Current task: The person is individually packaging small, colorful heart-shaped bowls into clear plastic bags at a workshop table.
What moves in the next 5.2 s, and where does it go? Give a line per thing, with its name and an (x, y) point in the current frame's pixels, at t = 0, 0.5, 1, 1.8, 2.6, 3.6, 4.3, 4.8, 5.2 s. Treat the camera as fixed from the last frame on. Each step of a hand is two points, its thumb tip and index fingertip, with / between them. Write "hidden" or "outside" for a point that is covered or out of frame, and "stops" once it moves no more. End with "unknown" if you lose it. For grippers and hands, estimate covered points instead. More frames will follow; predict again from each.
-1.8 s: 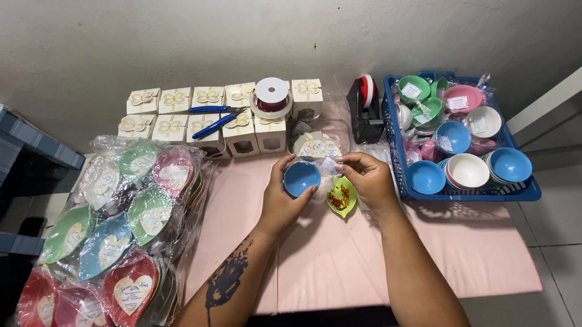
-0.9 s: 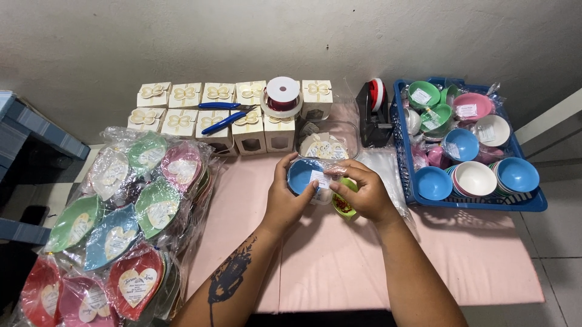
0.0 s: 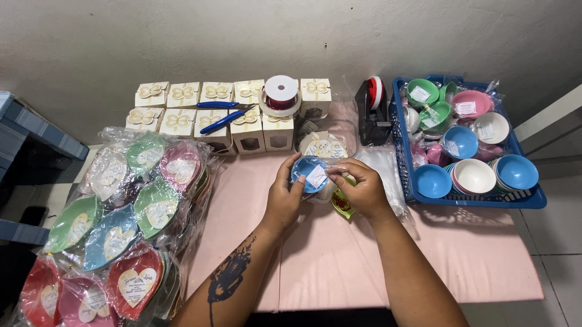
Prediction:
small blue bowl: (309, 174) (313, 176) (313, 176) (326, 166) (317, 173) (312, 183) (309, 185) (294, 178) (294, 176)
small white paper label: (316, 176) (313, 180) (314, 173) (323, 166) (313, 172) (310, 186) (309, 191) (294, 186) (297, 185)
left hand: (302, 181)/(301, 155) (307, 184)/(303, 155) (309, 182)/(295, 153) (309, 173)/(303, 159) (300, 171)/(299, 160) (324, 193)/(312, 158) (326, 197)/(314, 162) (310, 179)/(296, 157) (305, 176)/(301, 159)
right hand: (328, 176)/(328, 169) (326, 176)/(328, 167) (332, 171)/(332, 164) (346, 162)/(346, 160) (341, 166)/(339, 162) (331, 168)/(327, 170) (337, 167)/(331, 173) (339, 180)/(337, 169) (326, 186)/(336, 157)

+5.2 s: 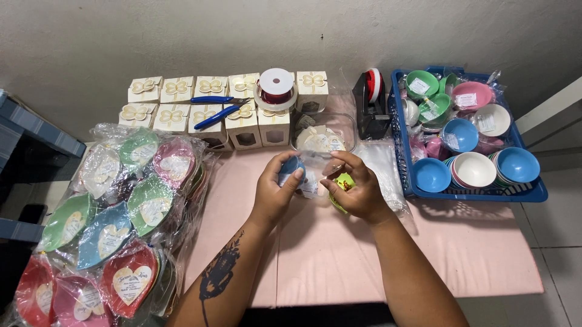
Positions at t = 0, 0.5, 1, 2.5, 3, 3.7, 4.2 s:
small blue bowl: (291, 172) (302, 181) (305, 180) (302, 183) (305, 184) (308, 189) (308, 188)
clear plastic bag: (309, 169) (315, 175) (315, 174) (314, 174) (316, 176) (319, 183) (318, 182)
left hand: (301, 171)/(298, 154) (320, 190)/(309, 160) (319, 189)/(311, 159) (317, 187)/(312, 162) (322, 192)/(320, 164) (321, 195)/(323, 174) (319, 191)/(322, 179)
right hand: (323, 182)/(333, 152) (331, 174)/(325, 170) (323, 177)/(322, 171) (345, 170)/(346, 159) (319, 184)/(322, 178) (321, 185)/(329, 183) (321, 184)/(330, 155)

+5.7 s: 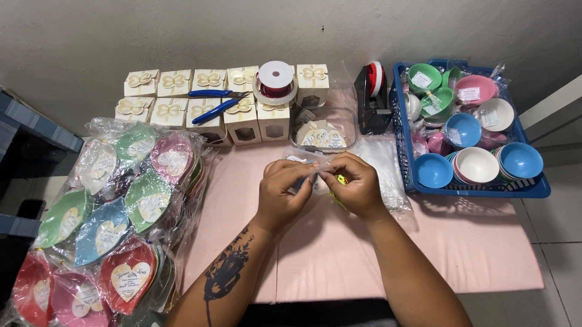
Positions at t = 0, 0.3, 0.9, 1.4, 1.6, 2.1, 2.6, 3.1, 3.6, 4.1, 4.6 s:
left hand: (314, 177)/(318, 168) (311, 178)/(317, 169) (309, 173)/(312, 165) (303, 171)/(307, 164) (305, 171)/(310, 165) (311, 174)/(317, 172) (316, 185)/(315, 174) (311, 174)/(305, 163) (311, 177)/(311, 175) (322, 183)/(320, 168) (314, 182)/(313, 177)
right hand: (320, 174)/(325, 169) (327, 172)/(327, 166) (317, 173)/(319, 170) (314, 173)/(308, 171) (317, 172)/(310, 169) (316, 177)/(319, 168) (316, 175)/(319, 170) (320, 174)/(322, 171) (318, 176)/(316, 170) (326, 171)/(327, 166) (320, 176)/(320, 171)

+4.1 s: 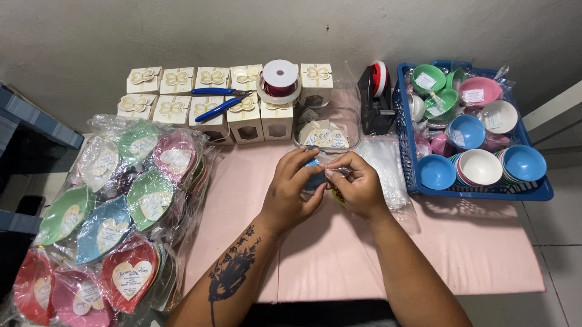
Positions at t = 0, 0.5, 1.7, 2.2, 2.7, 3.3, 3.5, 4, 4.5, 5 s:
small blue bowl: (313, 177) (307, 183) (308, 180) (300, 170) (306, 183) (309, 186) (310, 183) (311, 186) (313, 190) (312, 185)
left hand: (325, 183)/(323, 168) (317, 182)/(316, 177) (320, 182)/(320, 177) (318, 181)/(318, 177) (316, 182)/(311, 179) (320, 187)/(315, 180) (320, 182)/(316, 177) (318, 180)/(326, 171) (307, 178)/(318, 155) (332, 194)/(323, 166)
right hand: (329, 171)/(330, 166) (323, 176)/(323, 171) (327, 173)/(326, 168) (328, 173)/(325, 170) (323, 190)/(318, 169) (324, 184)/(320, 181) (324, 178)/(320, 175) (329, 169)/(324, 166) (332, 175)/(325, 176) (330, 174)/(326, 171)

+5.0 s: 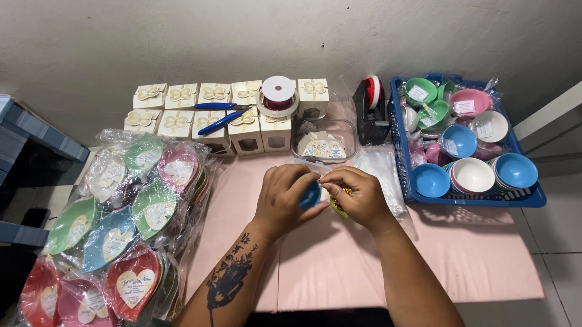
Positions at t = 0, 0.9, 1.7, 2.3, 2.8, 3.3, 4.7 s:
small blue bowl: (309, 194) (313, 213) (321, 220) (308, 235) (319, 221) (317, 212) (312, 204)
clear plastic bag: (314, 191) (315, 208) (324, 214) (311, 231) (321, 219) (319, 209) (312, 198)
small white paper label: hidden hidden hidden (305, 239) (312, 227) hidden hidden
left hand: (329, 202)/(319, 176) (326, 207)/(326, 196) (328, 207)/(332, 208) (327, 213)/(334, 224) (332, 209)/(330, 202) (325, 197)/(323, 198) (306, 179)/(318, 181)
right hand: (326, 183)/(322, 181) (323, 187)/(320, 191) (330, 187)/(319, 183) (328, 207)/(315, 195) (326, 192)/(326, 190) (325, 181)/(325, 190) (346, 174)/(344, 172)

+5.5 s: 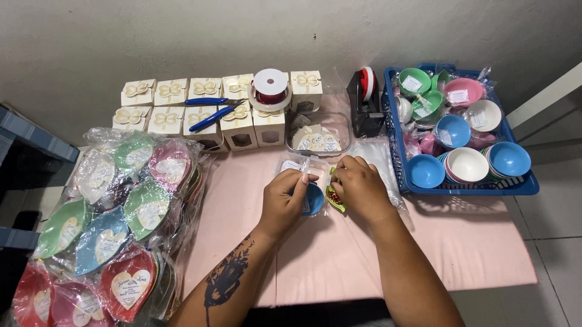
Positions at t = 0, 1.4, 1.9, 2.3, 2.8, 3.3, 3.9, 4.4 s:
small blue bowl: (309, 199) (311, 202) (309, 203) (304, 231) (314, 218) (314, 204) (312, 200) (310, 194)
clear plastic bag: (309, 193) (311, 194) (309, 196) (307, 227) (314, 216) (315, 201) (313, 197) (312, 190)
small white paper label: hidden (308, 206) (305, 207) (303, 236) (309, 222) (308, 209) hidden hidden
gold twist tie: hidden (322, 172) (320, 175) (329, 209) (324, 193) (318, 179) stops
left hand: (302, 176)/(316, 177) (308, 176)/(322, 175) (307, 176)/(320, 177) (322, 207)/(331, 223) (325, 198)/(329, 199) (317, 185)/(317, 182) (315, 184)/(316, 181) (313, 182)/(312, 177)
right hand: (335, 185)/(336, 184) (324, 174)/(326, 172) (324, 178)/(322, 172) (330, 207)/(314, 172) (327, 195)/(325, 187) (323, 181)/(322, 173) (320, 182)/(318, 169) (318, 176)/(316, 172)

